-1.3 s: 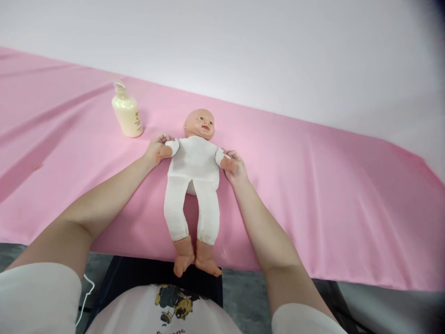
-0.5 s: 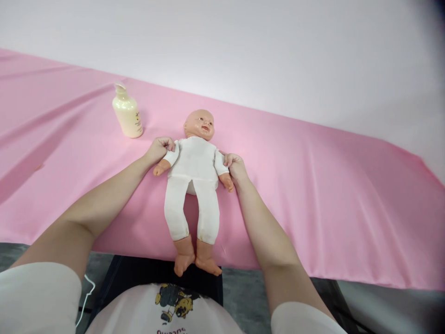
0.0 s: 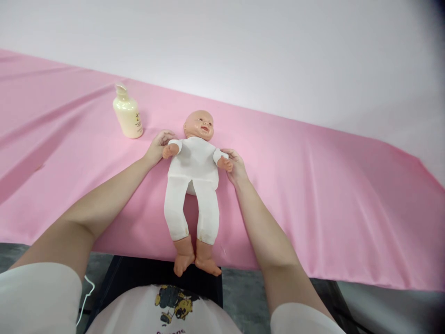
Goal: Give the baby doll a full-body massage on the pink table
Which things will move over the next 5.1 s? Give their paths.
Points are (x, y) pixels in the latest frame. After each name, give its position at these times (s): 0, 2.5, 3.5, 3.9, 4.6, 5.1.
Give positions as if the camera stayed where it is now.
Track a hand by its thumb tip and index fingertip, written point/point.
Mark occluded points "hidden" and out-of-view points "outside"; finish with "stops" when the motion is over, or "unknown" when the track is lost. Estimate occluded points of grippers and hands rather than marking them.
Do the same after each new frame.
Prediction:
right hand: (221, 156)/(224, 152) (224, 159)/(228, 150) (221, 154)/(232, 141) (230, 151)/(224, 148) (220, 154)/(224, 142) (220, 152)/(219, 146)

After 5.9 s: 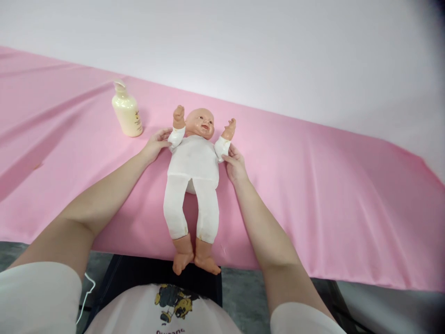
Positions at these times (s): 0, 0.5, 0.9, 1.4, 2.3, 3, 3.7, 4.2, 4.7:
left hand: (172, 145)/(174, 131) (171, 149)/(165, 146) (172, 151)/(164, 147) (173, 141)/(171, 128) (174, 141)/(175, 134) (173, 150)/(173, 144) unknown
right hand: (222, 154)/(225, 142) (223, 161)/(228, 162) (222, 160)/(227, 159) (225, 150)/(234, 138) (222, 152)/(231, 138) (224, 155)/(227, 155) (227, 150)/(233, 142) (225, 149)/(223, 145) unknown

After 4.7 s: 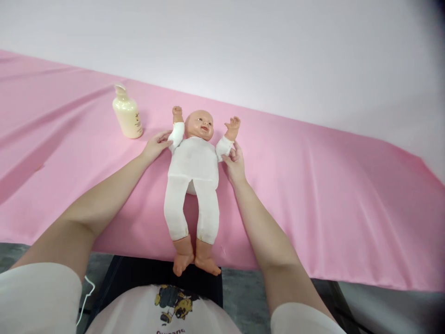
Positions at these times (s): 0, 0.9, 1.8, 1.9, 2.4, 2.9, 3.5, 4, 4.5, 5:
left hand: (173, 143)/(174, 133) (175, 144)/(172, 137) (172, 142)/(173, 135) (172, 143)/(172, 135) (172, 146)/(170, 140) (170, 149)/(169, 144) (174, 143)/(172, 134) (172, 141)/(175, 134) stops

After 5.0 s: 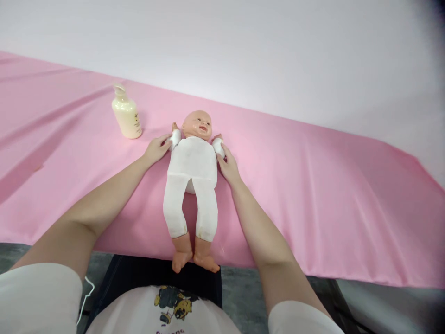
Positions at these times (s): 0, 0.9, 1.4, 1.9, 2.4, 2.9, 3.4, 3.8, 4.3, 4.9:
left hand: (171, 142)/(175, 136) (169, 150)/(172, 144) (172, 150)/(174, 142) (174, 141)/(171, 129) (173, 141)/(175, 134) (174, 154)/(173, 146) (157, 141)/(157, 132) (133, 132)/(134, 130) (128, 130)/(131, 129) (137, 125)/(137, 125)
right hand: (217, 152)/(219, 144) (224, 152)/(222, 154) (220, 154)/(221, 154) (222, 151)/(227, 137) (217, 152)/(222, 142) (216, 159)/(219, 158) (226, 154)/(231, 146) (244, 159)/(246, 157) (251, 199)/(251, 192) (201, 243)/(215, 226)

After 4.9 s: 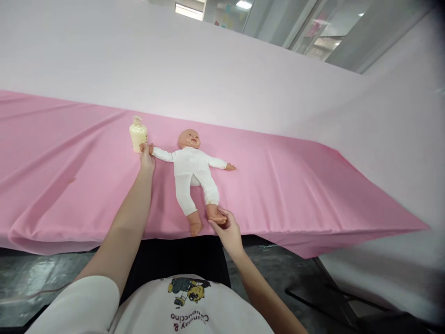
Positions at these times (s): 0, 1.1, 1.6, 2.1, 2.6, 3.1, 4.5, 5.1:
left hand: (147, 142)/(146, 143) (183, 160)/(182, 153) (172, 152)/(165, 147) (185, 161)/(180, 150) (185, 163)/(184, 157) (169, 151)/(161, 143) (185, 164)/(188, 157) (176, 153)/(172, 147)
right hand: (209, 220)/(216, 208) (199, 197)/(197, 181) (204, 221)/(198, 209) (214, 194)/(208, 177) (213, 175)/(207, 166) (212, 213)/(209, 206) (212, 186)/(203, 175) (206, 214)/(205, 210)

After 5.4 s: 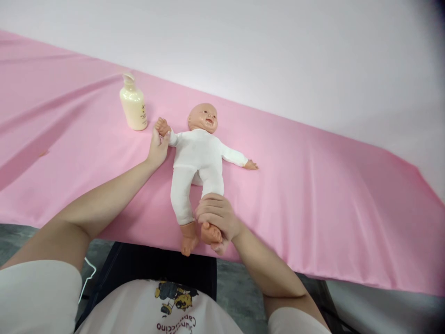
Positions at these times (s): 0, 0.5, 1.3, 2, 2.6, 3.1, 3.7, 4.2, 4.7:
left hand: (169, 134)/(164, 119) (180, 144)/(178, 127) (186, 148)/(188, 138) (171, 134)/(170, 125) (188, 152)/(192, 142) (181, 141)/(181, 132) (156, 126)/(147, 113) (186, 149)/(189, 139) (188, 153)/(193, 144)
right hand: (199, 239)/(200, 228) (233, 211)/(220, 173) (201, 216)/(203, 181) (202, 229)/(194, 210) (218, 193)/(212, 165) (208, 224)/(206, 195) (192, 251)/(186, 228) (217, 217)/(217, 174) (212, 199)/(209, 166)

